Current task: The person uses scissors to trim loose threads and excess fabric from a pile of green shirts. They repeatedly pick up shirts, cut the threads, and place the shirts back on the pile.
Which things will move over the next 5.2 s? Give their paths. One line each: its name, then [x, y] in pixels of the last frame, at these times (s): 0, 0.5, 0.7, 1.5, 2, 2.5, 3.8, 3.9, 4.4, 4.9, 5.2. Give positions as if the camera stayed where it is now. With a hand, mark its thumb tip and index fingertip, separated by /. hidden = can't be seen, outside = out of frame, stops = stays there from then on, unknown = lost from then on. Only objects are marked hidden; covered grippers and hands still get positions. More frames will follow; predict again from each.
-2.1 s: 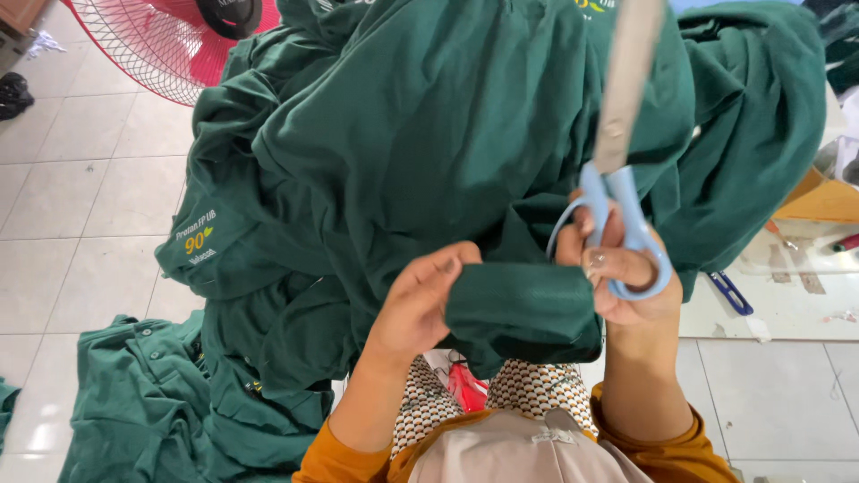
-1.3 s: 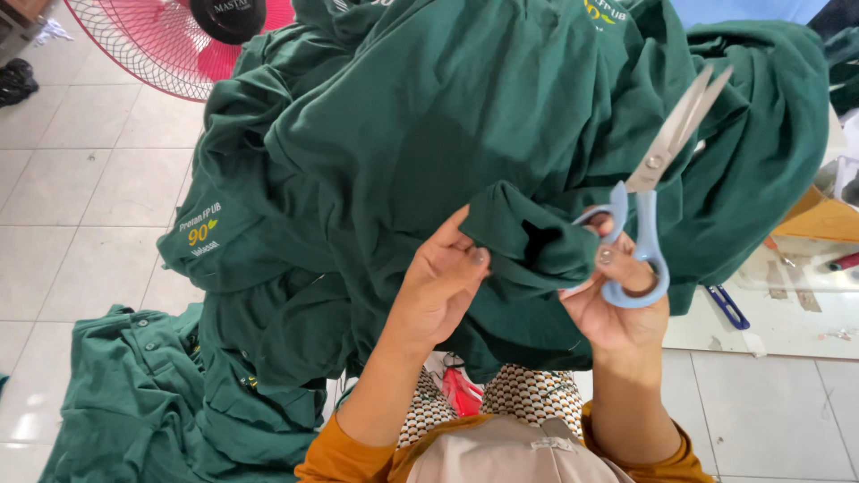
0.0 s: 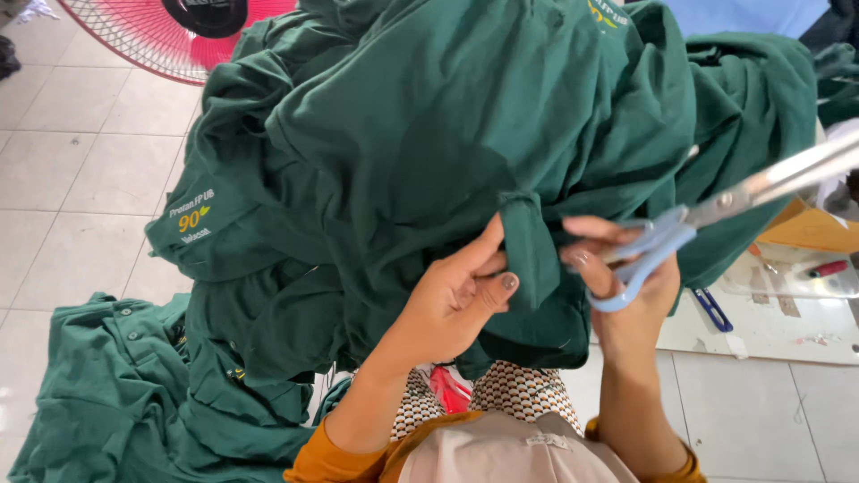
large scissors with light blue handles: [714, 208] [674, 154] [638, 188] [649, 227] [643, 243] [619, 252] [608, 388] [608, 386] [613, 392] stops
dark green long-sleeved shirt: [490, 134] [479, 139] [482, 137] [479, 136] [478, 139] [478, 133] [483, 173] stops
left hand: [513, 285]/[506, 216] [513, 335]/[527, 319] [496, 277]/[504, 217] [502, 244]/[489, 195] [514, 254]/[498, 201] [504, 263]/[503, 234] [572, 318]/[575, 317] [570, 318]/[577, 308] [573, 325]/[586, 310] [573, 324]/[585, 309] [578, 328]/[589, 317]
right hand: [568, 251]/[615, 241] [567, 218]/[591, 212] [531, 263]/[563, 240] [545, 296]/[580, 273] [535, 304]/[572, 288] [521, 304]/[554, 294] [587, 404]/[626, 415] [586, 406]/[628, 417] [593, 409]/[631, 420] stops

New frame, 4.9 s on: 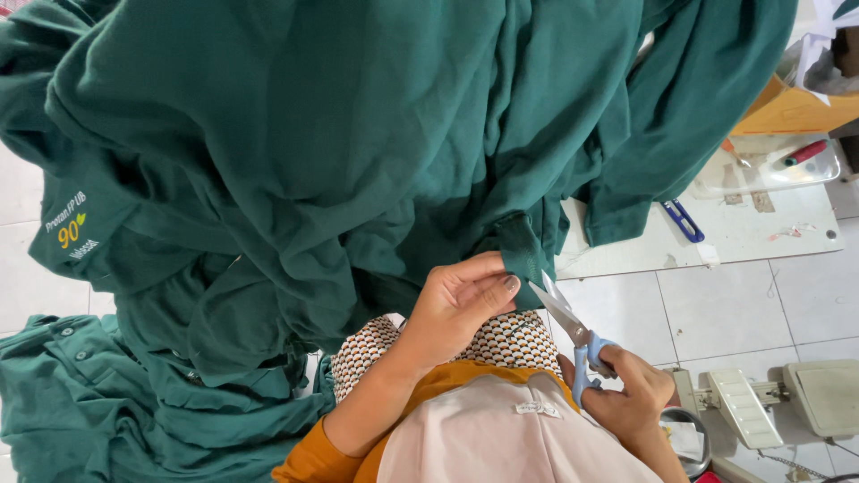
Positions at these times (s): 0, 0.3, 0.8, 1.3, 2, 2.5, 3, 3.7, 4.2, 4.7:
large scissors with light blue handles: [578, 334] [578, 336] [575, 341] [575, 341] [570, 342] [570, 339] [566, 337] stops
left hand: [515, 287]/[530, 265] [522, 290]/[535, 273] [525, 295]/[538, 279] [526, 293]/[538, 273] [532, 288]/[536, 285] [534, 296]/[515, 311] [537, 295]/[507, 312] [535, 294]/[511, 309] [541, 300]/[544, 291] [540, 300]/[546, 286]
right hand: [559, 357]/[600, 361] [558, 359]/[598, 363] [550, 369]/[592, 372] [559, 371]/[587, 375] [551, 370]/[584, 380] [544, 371]/[585, 374] [544, 369]/[583, 377] [540, 370]/[579, 375] [538, 372]/[580, 375] [540, 366]/[572, 375]

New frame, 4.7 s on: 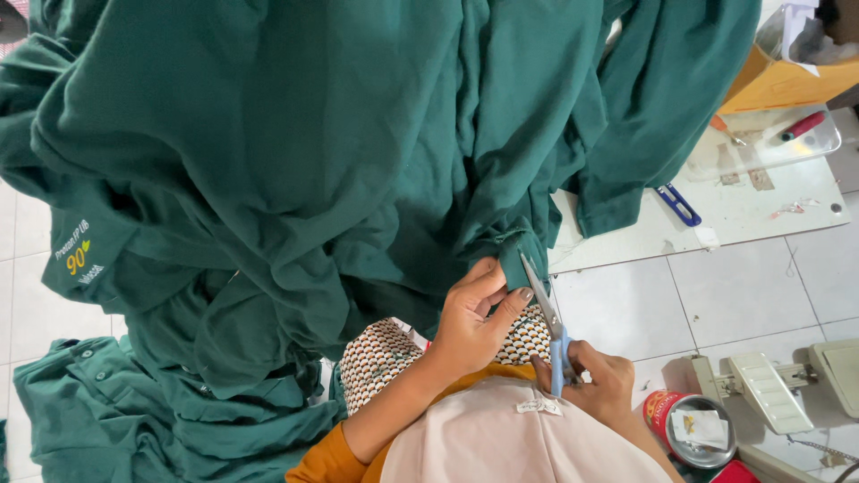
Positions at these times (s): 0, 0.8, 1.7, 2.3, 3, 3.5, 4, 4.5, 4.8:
large scissors with light blue handles: [556, 327] [551, 325] [549, 331] [621, 223] [564, 182] [576, 196] [540, 319] [556, 341] [555, 335]
dark green long-sleeved shirt: [360, 121] [363, 120] [361, 116] [358, 125] [379, 138] [366, 143] [357, 130] stops
left hand: [526, 294]/[532, 280] [521, 283]/[527, 258] [483, 252]/[487, 248] [480, 268]/[488, 267] [439, 282]/[450, 286] [452, 280]/[456, 278] [447, 265]/[450, 260] [453, 263]/[453, 264] [458, 267]/[458, 266]
right hand: [537, 360]/[570, 367] [524, 362]/[568, 364] [543, 389]/[568, 384] [517, 297]/[547, 269] [497, 274]/[515, 251] [489, 275]/[516, 254] [567, 397]/[578, 391] [588, 414]/[599, 409] [578, 407]/[594, 403]

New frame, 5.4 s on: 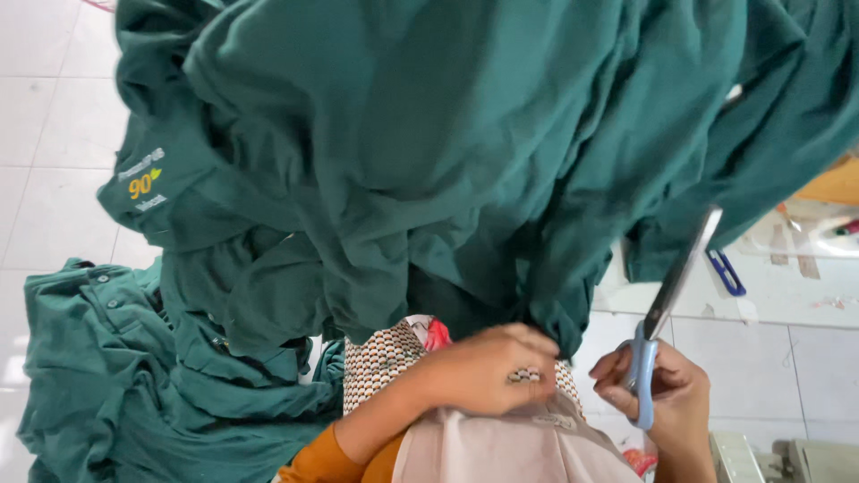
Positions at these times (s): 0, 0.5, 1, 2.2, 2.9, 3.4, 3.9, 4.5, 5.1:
large scissors with light blue handles: [655, 319] [581, 271] [805, 370] [505, 42] outside outside outside [795, 66] [745, 138]
dark green long-sleeved shirt: [476, 127] [494, 121] [520, 126] [457, 154] [473, 122] [515, 55] [511, 61] [500, 63] [496, 53]
left hand: [547, 385]/[547, 383] [443, 378]/[458, 357] [396, 213]/[396, 214] [309, 288]/[336, 299] [375, 279]/[366, 266] outside/[226, 4] [277, 109]/[271, 98] [226, 29]/[236, 32] [556, 101]/[547, 56]
right hand: [597, 389]/[618, 379] [536, 309]/[566, 309] [780, 298]/[782, 294] [533, 88]/[563, 69] outside/[599, 4] unknown

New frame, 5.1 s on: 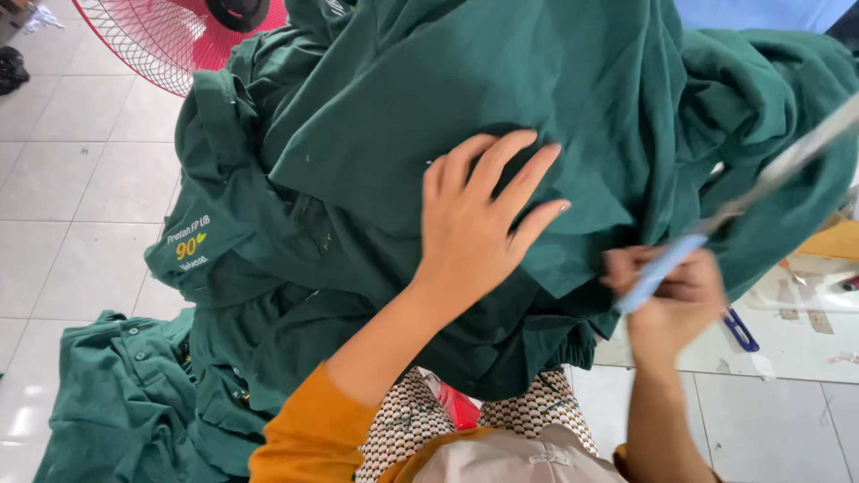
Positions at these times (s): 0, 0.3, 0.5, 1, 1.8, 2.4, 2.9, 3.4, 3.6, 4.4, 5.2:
large scissors with light blue handles: [726, 215] [667, 228] [744, 216] [650, 78] [591, 224] [485, 141] [525, 148] [681, 172] [663, 302] [499, 358] [488, 350]
dark green long-sleeved shirt: [503, 148] [504, 136] [511, 145] [499, 144] [464, 153] [454, 167] [447, 162] [521, 178] [507, 185] [504, 196] [477, 213]
left hand: [555, 191]/[546, 158] [515, 194]/[524, 196] [496, 275]/[514, 291] [459, 251]/[457, 230] [459, 429]/[459, 412] [308, 180]/[310, 177] [266, 236]/[242, 211] [292, 254]/[299, 238] [395, 283]/[366, 258] [378, 273]/[389, 270] [358, 303]/[367, 300]
right hand: [610, 256]/[644, 260] [578, 263]/[606, 267] [613, 213]/[649, 230] [564, 159]/[599, 174] [510, 297]/[539, 284] [442, 229]/[464, 222] [481, 217]/[515, 214] [597, 237]/[631, 227] [597, 296]/[627, 308] [508, 436]/[523, 420] [511, 428]/[527, 404]

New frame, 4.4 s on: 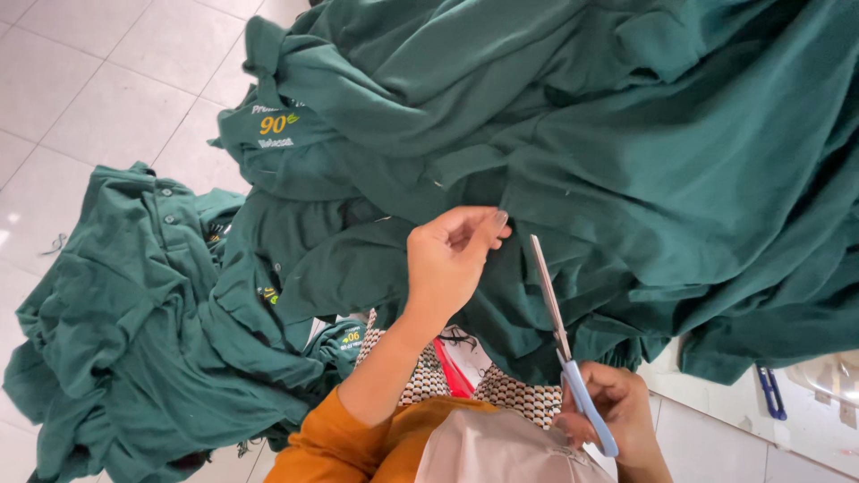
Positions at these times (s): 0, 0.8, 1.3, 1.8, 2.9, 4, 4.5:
large scissors with light blue handles: [562, 342] [556, 331] [549, 328] [591, 337] [568, 343] [525, 344] [526, 341]
dark green long-sleeved shirt: [685, 181] [663, 189] [665, 192] [669, 191] [679, 192] [662, 199] [666, 201]
left hand: [499, 216]/[504, 217] [475, 239]/[483, 239] [475, 245]/[482, 247] [488, 246]/[480, 223] [500, 229]/[502, 224] [472, 251]/[475, 251] [470, 252]/[471, 256]
right hand: [552, 418]/[570, 408] [560, 411]/[581, 395] [552, 399]/[576, 394] [607, 429]/[594, 402] [582, 425]/[572, 408] [538, 418]/[541, 413] [528, 412]/[550, 411]

